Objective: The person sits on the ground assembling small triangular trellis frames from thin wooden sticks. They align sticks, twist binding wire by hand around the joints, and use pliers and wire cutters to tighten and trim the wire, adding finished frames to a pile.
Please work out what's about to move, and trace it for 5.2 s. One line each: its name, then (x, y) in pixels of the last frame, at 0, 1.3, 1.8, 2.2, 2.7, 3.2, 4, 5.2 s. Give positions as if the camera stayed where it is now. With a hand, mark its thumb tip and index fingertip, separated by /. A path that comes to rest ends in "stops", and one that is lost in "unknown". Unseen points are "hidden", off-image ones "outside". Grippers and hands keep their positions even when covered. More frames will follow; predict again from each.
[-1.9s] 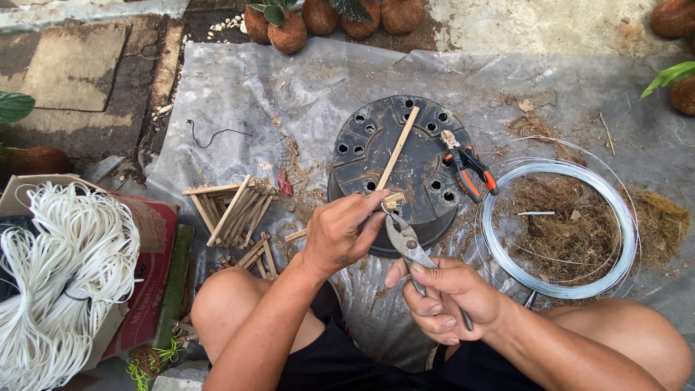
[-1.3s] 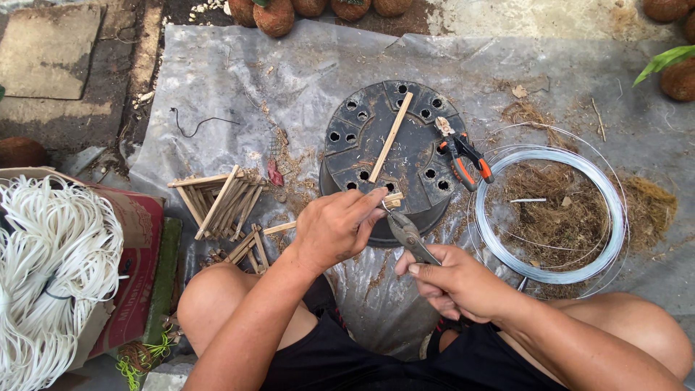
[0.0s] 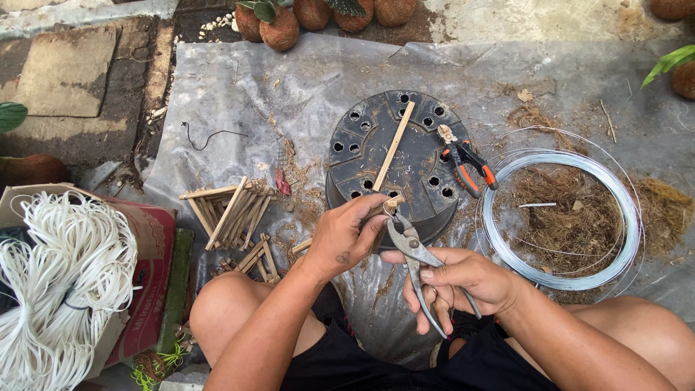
grey metal pliers: (415, 251) (418, 242) (413, 246) (418, 249) (421, 240) (418, 234) (417, 246) (416, 253)
wired pair of wooden sticks: (350, 224) (338, 225) (377, 213) (351, 219) (340, 225) (344, 227) (373, 219) (345, 226)
right hand: (426, 272)/(387, 259) (417, 270)/(401, 242) (421, 266)/(384, 250) (425, 268)/(392, 269) (427, 270)/(419, 259) (430, 266)/(421, 241) (423, 265)/(389, 258) (420, 275)/(401, 262)

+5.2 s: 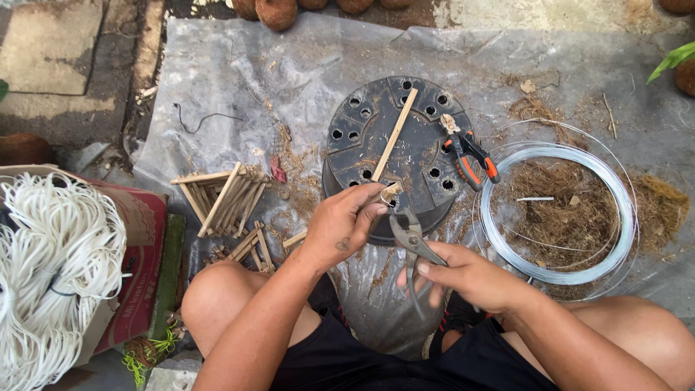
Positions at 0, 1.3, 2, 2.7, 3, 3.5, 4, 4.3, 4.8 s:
grey metal pliers: (415, 245) (415, 225) (421, 234) (418, 235) (410, 226) (403, 235) (406, 227) (402, 220) (423, 191)
wired pair of wooden sticks: (343, 216) (339, 221) (379, 211) (378, 216) (340, 219) (336, 217) (374, 223) (334, 221) (363, 214)
left hand: (380, 207)/(380, 185) (375, 210)/(382, 189) (381, 203)/(383, 183) (382, 204)/(382, 184) (378, 208)/(378, 186) (372, 201)/(375, 181) (379, 200)/(379, 182) (374, 204)/(375, 186) (364, 190)/(361, 176)
right hand: (418, 268)/(399, 255) (440, 251)/(434, 220) (422, 249)/(386, 237) (419, 250)/(390, 239) (416, 251)/(405, 235) (406, 255)/(395, 238) (418, 243)/(389, 233) (422, 242)/(409, 212) (425, 209)/(428, 186)

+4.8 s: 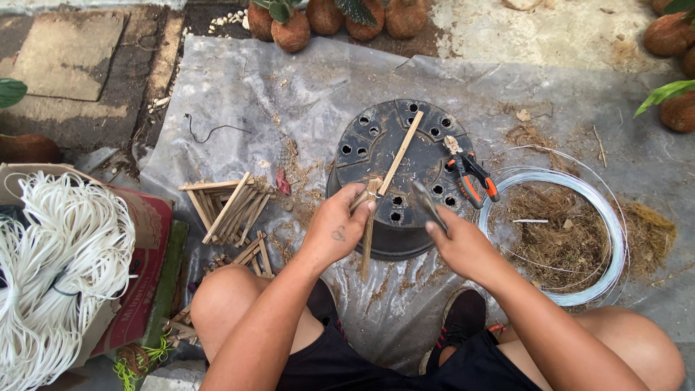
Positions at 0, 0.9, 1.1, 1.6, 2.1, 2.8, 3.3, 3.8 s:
grey metal pliers: (430, 207) (419, 193) stops
orange and black wire cutters: (466, 166) (471, 158) (430, 208) (402, 224) (406, 223) (414, 221) (403, 219) (406, 217)
wired pair of wooden sticks: (368, 228) (362, 229) (363, 215) (371, 207) (375, 202) (355, 218) (373, 190) (376, 192)
left hand: (371, 205)/(368, 192) (375, 198)/(381, 195) (369, 185)/(376, 173) (373, 195)/(378, 178) (376, 196)/(380, 177) (352, 176)/(365, 172) (370, 192)/(375, 181) (375, 196)/(379, 184)
right hand: (427, 227)/(430, 205) (463, 173)/(461, 168) (423, 238)/(415, 219) (399, 256)/(387, 238) (402, 250)/(390, 233) (417, 250)/(403, 238) (403, 252)/(393, 214) (403, 251)/(398, 203)

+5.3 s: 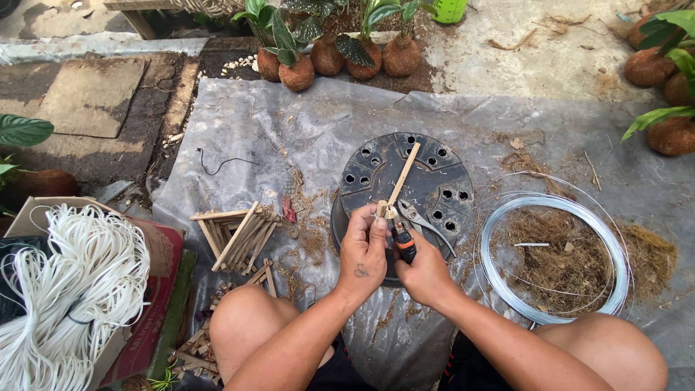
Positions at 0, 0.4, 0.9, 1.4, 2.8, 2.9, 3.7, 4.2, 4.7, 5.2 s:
orange and black wire cutters: (403, 238) (423, 222) (429, 237) (412, 247) (401, 254) (404, 248) (442, 190) stops
wired pair of wooden sticks: (381, 218) (375, 218) (406, 259) (380, 278) (377, 284) (379, 281) (393, 257) (364, 234) stops
left hand: (383, 221)/(384, 210) (366, 207)/(375, 212) (389, 231)/(385, 241) (382, 255)/(376, 264) (383, 254)/(376, 261) (384, 255)/(377, 260) (383, 231)/(385, 242) (345, 206)/(363, 201) (333, 206)/(352, 192) (337, 205)/(352, 196)
right hand: (399, 263)/(397, 252) (415, 253)/(408, 238) (406, 266)/(407, 258) (414, 270)/(423, 249) (415, 278)/(419, 240) (414, 277)/(419, 240) (442, 211)/(461, 183) (407, 252)/(396, 246) (412, 248)/(405, 239) (417, 248)/(409, 238)

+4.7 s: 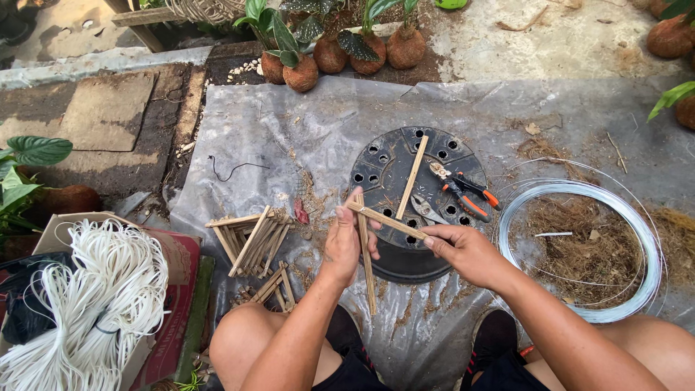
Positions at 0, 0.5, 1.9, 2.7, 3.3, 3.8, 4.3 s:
wired pair of wooden sticks: (372, 234) (374, 233) (331, 219) (347, 227) (349, 258) (374, 290) (372, 306)
single wooden stick: (413, 177) (413, 177) (413, 151) (415, 156) (469, 123) (438, 271) (431, 271)
left hand: (341, 206)/(361, 190) (346, 205)/(361, 194) (297, 218)/(324, 168) (311, 231)/(347, 178) (353, 205)/(360, 210) (398, 233)/(406, 232) (399, 242)/(402, 246)
right hand: (426, 243)/(418, 234) (431, 243)/(423, 234) (431, 199)/(422, 191) (444, 212)/(428, 213) (522, 183)/(517, 177) (437, 232)/(431, 226) (415, 237)/(416, 228)

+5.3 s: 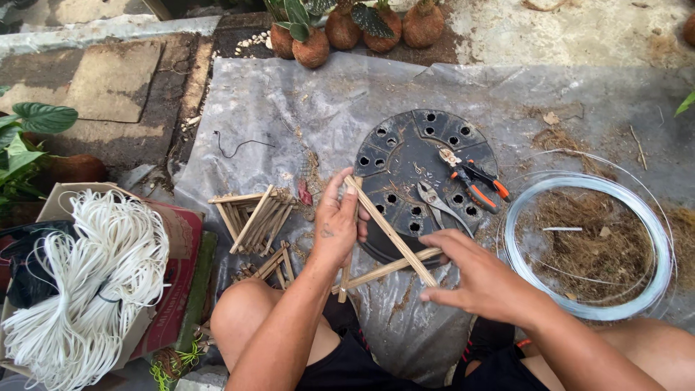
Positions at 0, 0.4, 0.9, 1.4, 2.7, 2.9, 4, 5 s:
wired pair of wooden sticks: (358, 278) (347, 274) (342, 275) (343, 276) (345, 274) (345, 274) (340, 279) (361, 278)
single wooden stick: (391, 231) (389, 217) (391, 220) (388, 219) (388, 215) (389, 214) (377, 225) (390, 242)
left hand: (351, 188)/(349, 170) (337, 184)/(338, 174) (333, 178)/(342, 177) (338, 181)/(349, 193) (345, 181)/(344, 166) (344, 182)/(342, 165) (340, 197)/(345, 210) (362, 205)/(362, 218)
right hand: (424, 295)/(420, 241) (444, 259)/(432, 238) (438, 262)/(430, 235) (439, 261)/(432, 236) (439, 261)/(434, 244) (441, 260)/(436, 242) (430, 272)/(431, 258) (676, 325)/(674, 286)

